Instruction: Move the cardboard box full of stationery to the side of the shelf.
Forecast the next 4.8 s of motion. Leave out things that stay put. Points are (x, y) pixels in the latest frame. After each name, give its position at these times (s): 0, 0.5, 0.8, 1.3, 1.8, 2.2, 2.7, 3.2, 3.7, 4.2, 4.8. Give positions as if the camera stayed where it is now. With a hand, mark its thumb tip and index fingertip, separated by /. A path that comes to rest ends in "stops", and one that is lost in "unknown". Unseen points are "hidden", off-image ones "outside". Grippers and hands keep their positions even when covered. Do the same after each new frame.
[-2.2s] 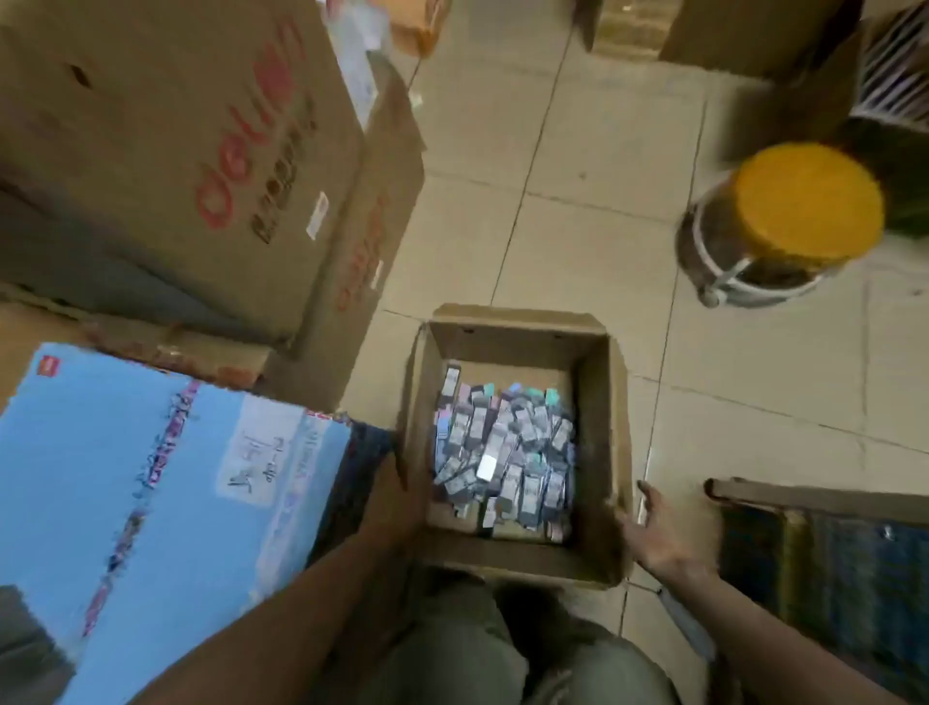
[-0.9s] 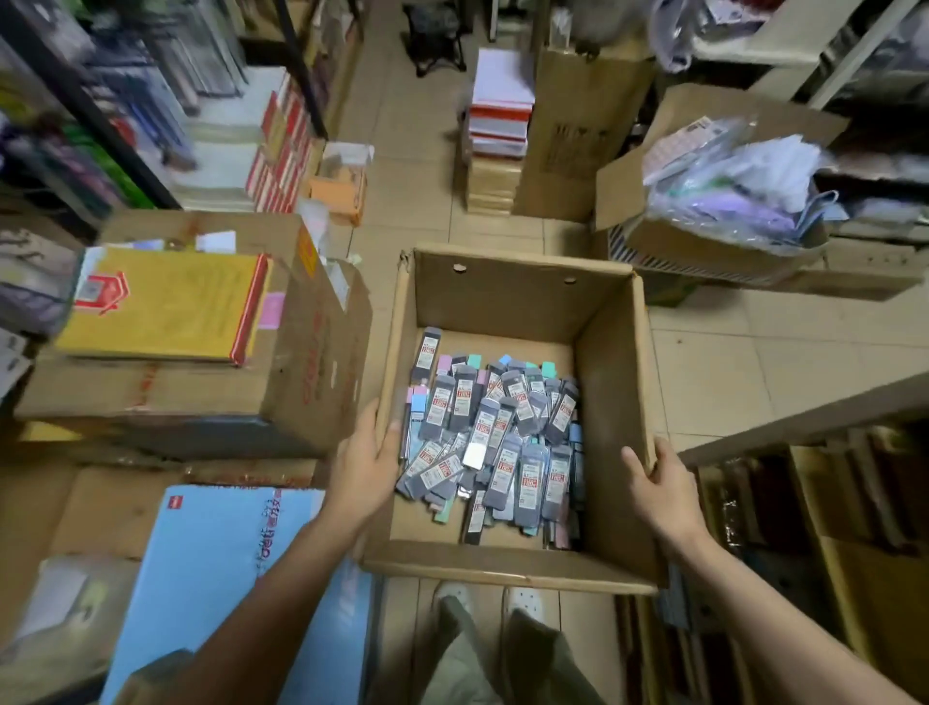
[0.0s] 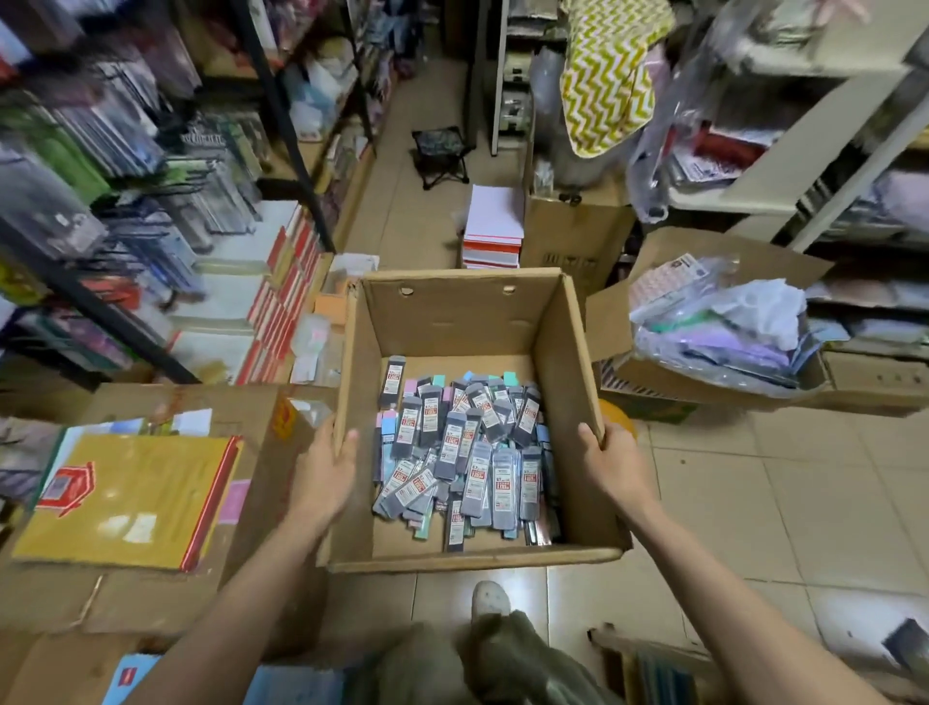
open cardboard box of stationery: (467, 422) (436, 254) (433, 173) (426, 100) (402, 59) (417, 34) (422, 10) outside outside (421, 18) (402, 44)
left hand: (354, 428)/(346, 413) (348, 260)/(334, 255) (357, 171)/(344, 164) (361, 105)/(355, 105) (350, 56)/(344, 61) (372, 32)/(366, 36) (381, 11)/(380, 15) (386, 2)/(381, 8) (420, 6)/(408, 14) (427, 35)/(421, 42) (428, 55)/(426, 65)
right hand: (581, 424)/(582, 427) (520, 252)/(526, 258) (508, 179)/(514, 187) (486, 102)/(491, 112) (455, 64)/(458, 72) (465, 39)/(467, 48) (465, 10)/(467, 21) outside outside outside/(414, 7) (383, 28)/(382, 36)

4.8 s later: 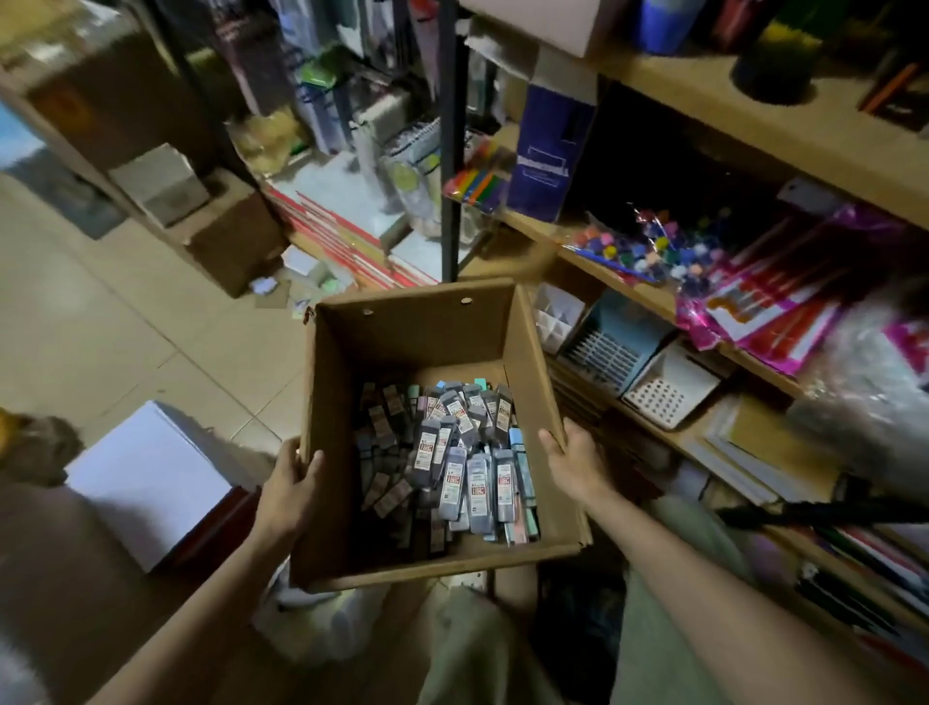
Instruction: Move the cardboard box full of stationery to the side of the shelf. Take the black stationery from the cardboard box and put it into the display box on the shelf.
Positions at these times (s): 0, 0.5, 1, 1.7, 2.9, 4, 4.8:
open cardboard box of stationery: (436, 433) (457, 432) (469, 477) (476, 490) (486, 506) stops
pair of black pencil lead cases: hidden hidden hidden hidden (474, 502) (493, 507) (477, 509)
left hand: (322, 449)/(316, 438) (382, 479)/(369, 474) (421, 518)/(410, 514) (436, 527)/(429, 525) (485, 509)/(470, 507) (502, 509)/(493, 505) (484, 510)/(477, 507)
right hand: (541, 429)/(540, 427) (536, 402)/(535, 393) (525, 450)/(524, 442) (516, 461)/(513, 457) (504, 509)/(499, 483) (499, 497)/(494, 492) (494, 501)/(490, 479)

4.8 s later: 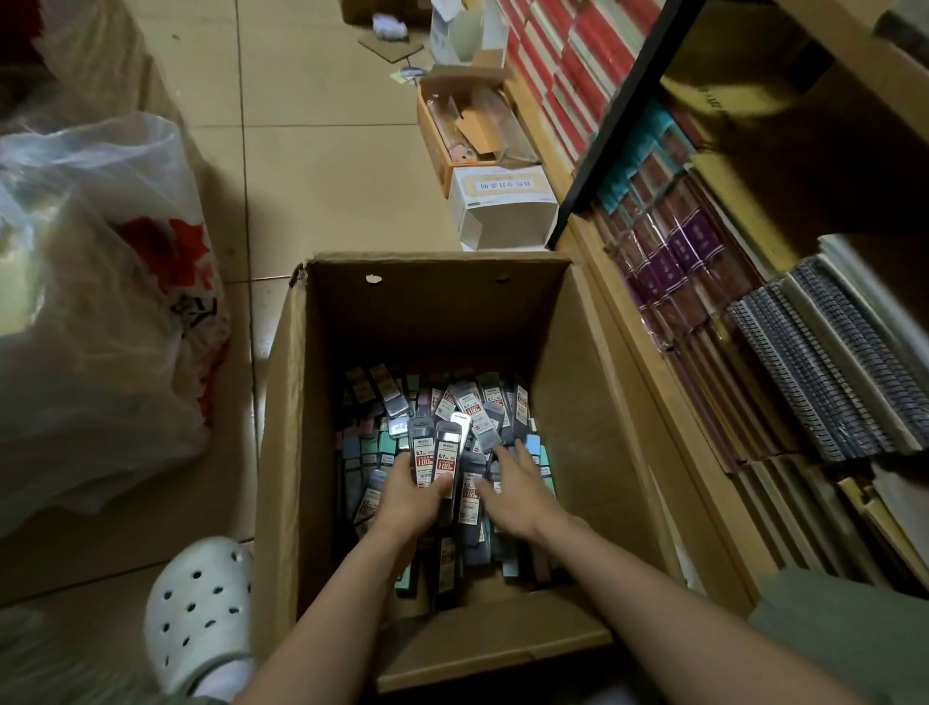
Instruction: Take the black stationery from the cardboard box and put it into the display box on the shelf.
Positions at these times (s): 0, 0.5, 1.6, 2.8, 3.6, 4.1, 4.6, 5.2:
pair of black pencil lead cases: (434, 462) (437, 466) (734, 328) outside outside outside outside outside
blue pencil lead case: (534, 454) (525, 449) outside hidden outside outside outside outside
left hand: (448, 474)/(438, 459) (448, 474)/(439, 462) (744, 348)/(753, 328) outside outside outside outside outside
right hand: (477, 475)/(497, 437) (506, 466)/(512, 451) (869, 354)/(876, 287) outside outside outside outside outside

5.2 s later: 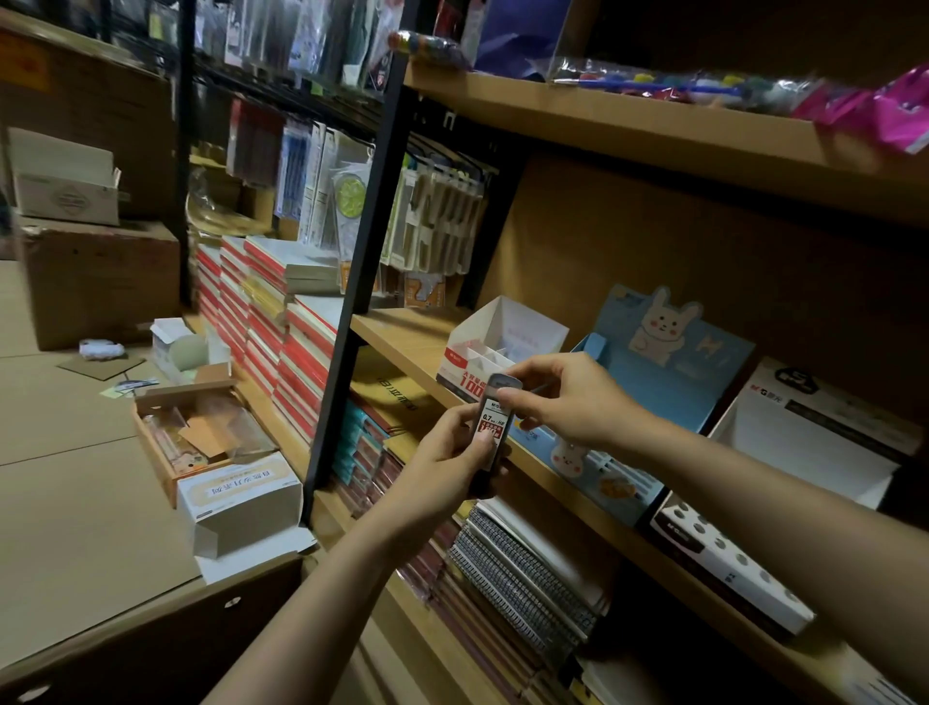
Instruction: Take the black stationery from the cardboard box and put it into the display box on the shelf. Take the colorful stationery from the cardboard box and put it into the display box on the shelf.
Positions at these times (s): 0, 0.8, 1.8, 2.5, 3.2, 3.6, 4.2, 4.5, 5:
pair of black pencil lead cases: (492, 426) (534, 301) (505, 321) (499, 327) (505, 344) stops
left hand: (488, 431)/(500, 409) (515, 352)/(462, 321) (505, 356)/(457, 325) (503, 359)/(458, 325) (301, 631)/(305, 628) outside outside outside outside
right hand: (498, 392)/(494, 385) (547, 274)/(546, 269) (508, 301)/(512, 293) (506, 301)/(509, 301) (353, 602)/(342, 596) outside outside outside outside

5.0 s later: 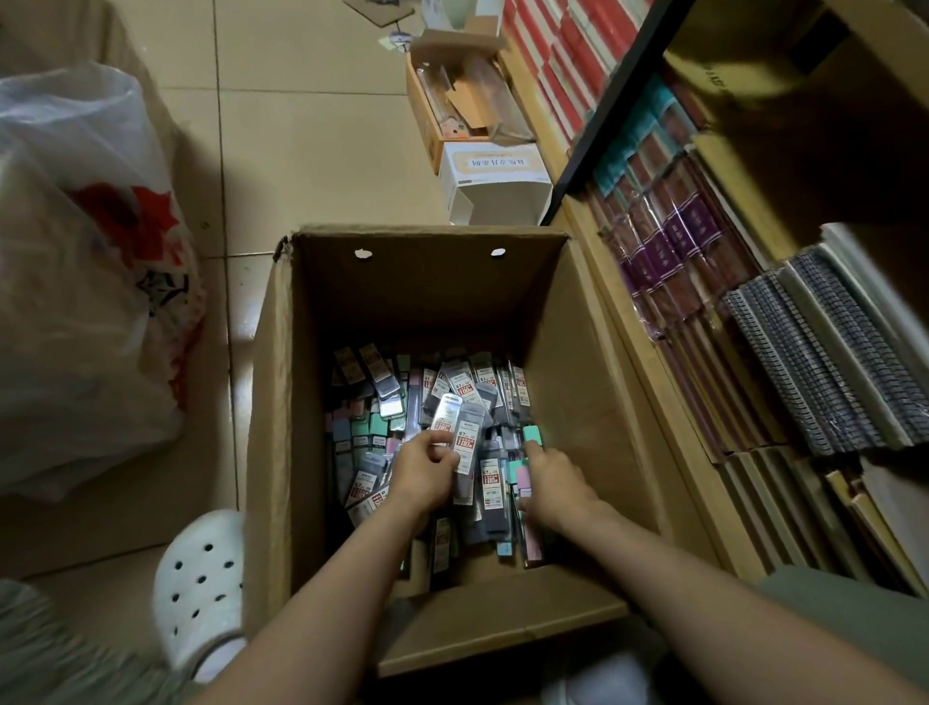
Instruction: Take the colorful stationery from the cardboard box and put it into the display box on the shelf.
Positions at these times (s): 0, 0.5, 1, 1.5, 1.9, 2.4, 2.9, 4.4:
green pencil lead case: (533, 439) (533, 439) (533, 439) (533, 439) (500, 401) (527, 397) outside outside
pink pencil lead case: (528, 516) (519, 504) (469, 423) (437, 418) (438, 421) (465, 390) (766, 203) outside
black pencil lead case: (464, 448) (460, 449) (449, 420) (418, 420) (419, 423) (443, 394) (749, 186) outside
left hand: (451, 451)/(454, 436) (451, 455)/(451, 443) (464, 431)/(451, 415) (435, 423)/(421, 412) (436, 429)/(420, 418) (466, 396)/(446, 390) (713, 223)/(699, 207) outside
right hand: (521, 499)/(525, 451) (525, 470)/(518, 458) (480, 410)/(487, 391) (445, 441)/(493, 402) (496, 427)/(511, 399) (505, 394)/(509, 362) (824, 212)/(895, 114) outside

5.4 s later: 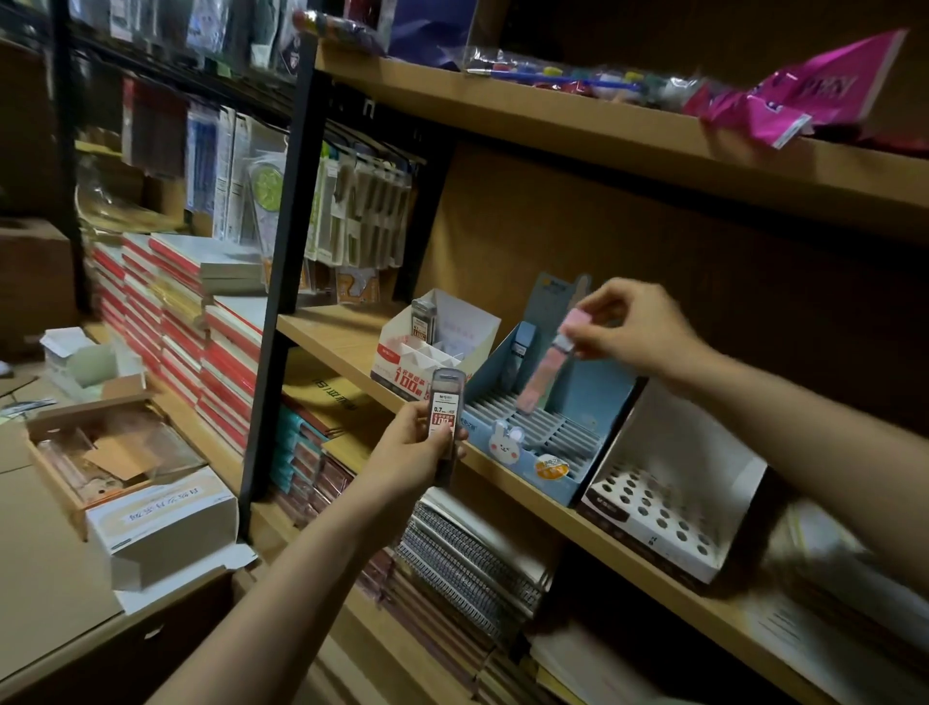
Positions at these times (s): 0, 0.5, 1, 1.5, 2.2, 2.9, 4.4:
pink pencil lead case: (553, 360) (591, 386) (582, 398) (551, 384) (551, 384) (551, 384) hidden
black pencil lead case: (443, 422) (481, 441) (475, 436) (443, 385) (435, 300) (421, 324) (424, 322)
left hand: (447, 423)/(453, 407) (480, 446)/(492, 436) (478, 439)/(486, 428) (429, 398)/(432, 375) (421, 379)/(420, 336) (423, 381)/(421, 336) (418, 410)/(419, 343)
right hand: (568, 333)/(576, 317) (592, 359)/(600, 349) (587, 371)/(595, 367) (452, 341)/(454, 330) (446, 268)/(447, 262) (422, 299)/(431, 293) (440, 298)/(440, 274)

